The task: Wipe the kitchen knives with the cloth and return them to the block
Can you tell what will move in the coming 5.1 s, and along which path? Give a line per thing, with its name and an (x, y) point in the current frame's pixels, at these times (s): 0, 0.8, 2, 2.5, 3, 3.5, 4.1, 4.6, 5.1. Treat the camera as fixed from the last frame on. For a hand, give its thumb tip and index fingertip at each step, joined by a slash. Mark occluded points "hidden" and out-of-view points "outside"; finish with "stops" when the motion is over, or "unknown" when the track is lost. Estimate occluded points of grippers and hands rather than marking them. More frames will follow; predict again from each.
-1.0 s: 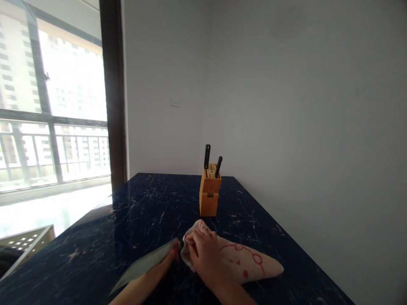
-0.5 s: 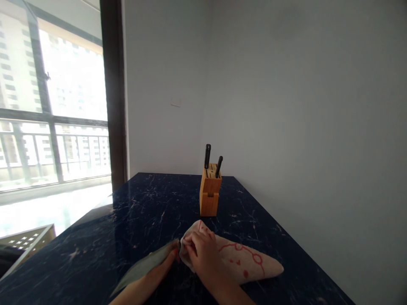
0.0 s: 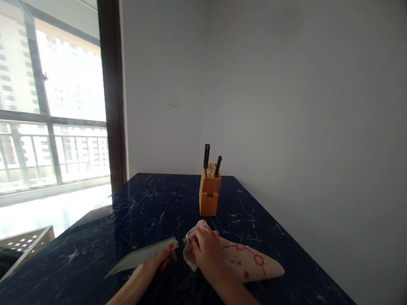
steel kitchen knife with black and silver handle: hidden (157, 242) (163, 252) (162, 245) (159, 241) (161, 244) (163, 250) (156, 242) (158, 244)
right hand: (196, 240)/(189, 240) (204, 229)/(198, 227) (190, 241)/(184, 245) (199, 234)/(193, 235) (205, 227)/(198, 227) (196, 235)/(189, 236) (189, 241)/(184, 245) (202, 229)/(196, 230) (193, 237)/(187, 238)

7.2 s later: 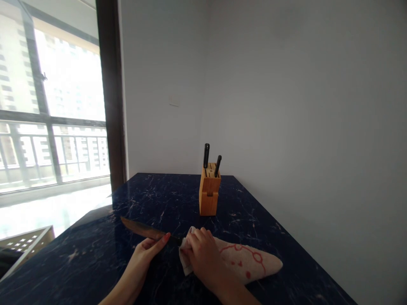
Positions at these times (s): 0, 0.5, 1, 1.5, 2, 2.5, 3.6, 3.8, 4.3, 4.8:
left hand: (168, 237)/(172, 238) (167, 236)/(172, 236) (171, 237)/(171, 230) (174, 239)/(177, 236) (176, 242)/(179, 241) (171, 237)/(176, 234) (163, 233)/(167, 231) (163, 233)/(167, 230) (165, 234)/(168, 230) (171, 238)/(173, 230)
right hand: (188, 247)/(188, 246) (190, 244)/(188, 241) (192, 245)/(187, 241) (186, 247)/(187, 242) (188, 243)/(188, 245) (189, 240)/(188, 243) (203, 229)/(200, 229) (203, 231)/(200, 232) (202, 233)/(199, 234) (196, 240)/(192, 239)

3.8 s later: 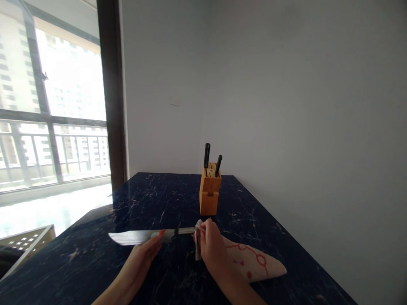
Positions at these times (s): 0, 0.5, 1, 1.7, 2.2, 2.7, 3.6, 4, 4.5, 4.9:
steel kitchen knife with black and silver handle: (161, 235) (162, 236) (166, 241) (166, 243) (166, 241) (162, 236) (164, 236) (165, 236) (168, 237) (232, 212)
pale cloth with red cartoon print: (238, 256) (238, 257) (235, 257) (233, 257) (234, 257) (237, 257) (240, 257) (230, 256) stops
left hand: (164, 232)/(168, 230) (166, 233)/(169, 229) (172, 237)/(173, 229) (176, 241)/(180, 240) (172, 237)/(176, 233) (165, 234)/(169, 231) unknown
right hand: (204, 230)/(200, 232) (203, 232)/(199, 234) (196, 239)/(192, 238) (192, 245)/(187, 246) (194, 241)/(189, 243) (199, 234)/(195, 235) (205, 227)/(203, 230) (184, 249)/(189, 220) (183, 245)/(180, 238) (245, 190)/(242, 198)

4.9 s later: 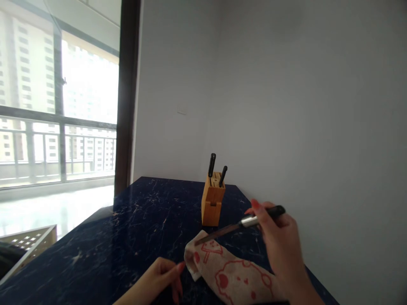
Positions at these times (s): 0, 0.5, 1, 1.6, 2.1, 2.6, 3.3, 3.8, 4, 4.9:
steel kitchen knife with black and silver handle: (238, 225) (270, 185) (246, 165) (241, 163) (233, 167) (226, 177) stops
pale cloth with red cartoon print: (235, 273) (235, 273) (235, 273) (235, 273) (235, 273) (235, 273) (235, 273) (235, 273) (235, 272) (209, 244)
left hand: (183, 258)/(182, 295) (191, 274)/outside (190, 275)/outside (189, 276)/outside (189, 274)/(184, 304) (188, 275)/outside (187, 250)/(191, 253) (188, 261)/(188, 246) (188, 258)/(187, 252) (171, 229)/(176, 229)
right hand: (252, 205)/(248, 212) (276, 173)/(279, 174) (254, 152)/(257, 156) (247, 147)/(251, 154) (238, 149)/(241, 156) (234, 175)/(234, 171) (259, 260)/(257, 254) (271, 286)/(260, 269) (272, 289)/(261, 270) (239, 249)/(234, 242)

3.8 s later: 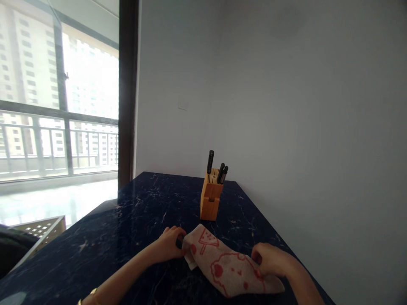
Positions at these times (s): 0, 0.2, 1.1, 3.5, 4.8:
pale cloth with red cartoon print: (228, 264) (228, 264) (205, 237) (198, 228) (206, 245)
left hand: (186, 252)/(186, 238) (186, 249)/(185, 244) (170, 223)/(175, 223) (182, 209)/(180, 207) (165, 264)/(175, 262)
right hand: (263, 277)/(254, 262) (264, 280)/(255, 262) (235, 242)/(231, 236) (232, 231)/(226, 218) (253, 249)/(248, 247)

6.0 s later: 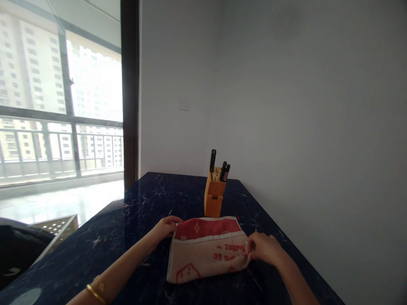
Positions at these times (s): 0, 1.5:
pale cloth with red cartoon print: (209, 248) (208, 233)
right hand: (257, 257)/(249, 255) (241, 218)/(238, 218)

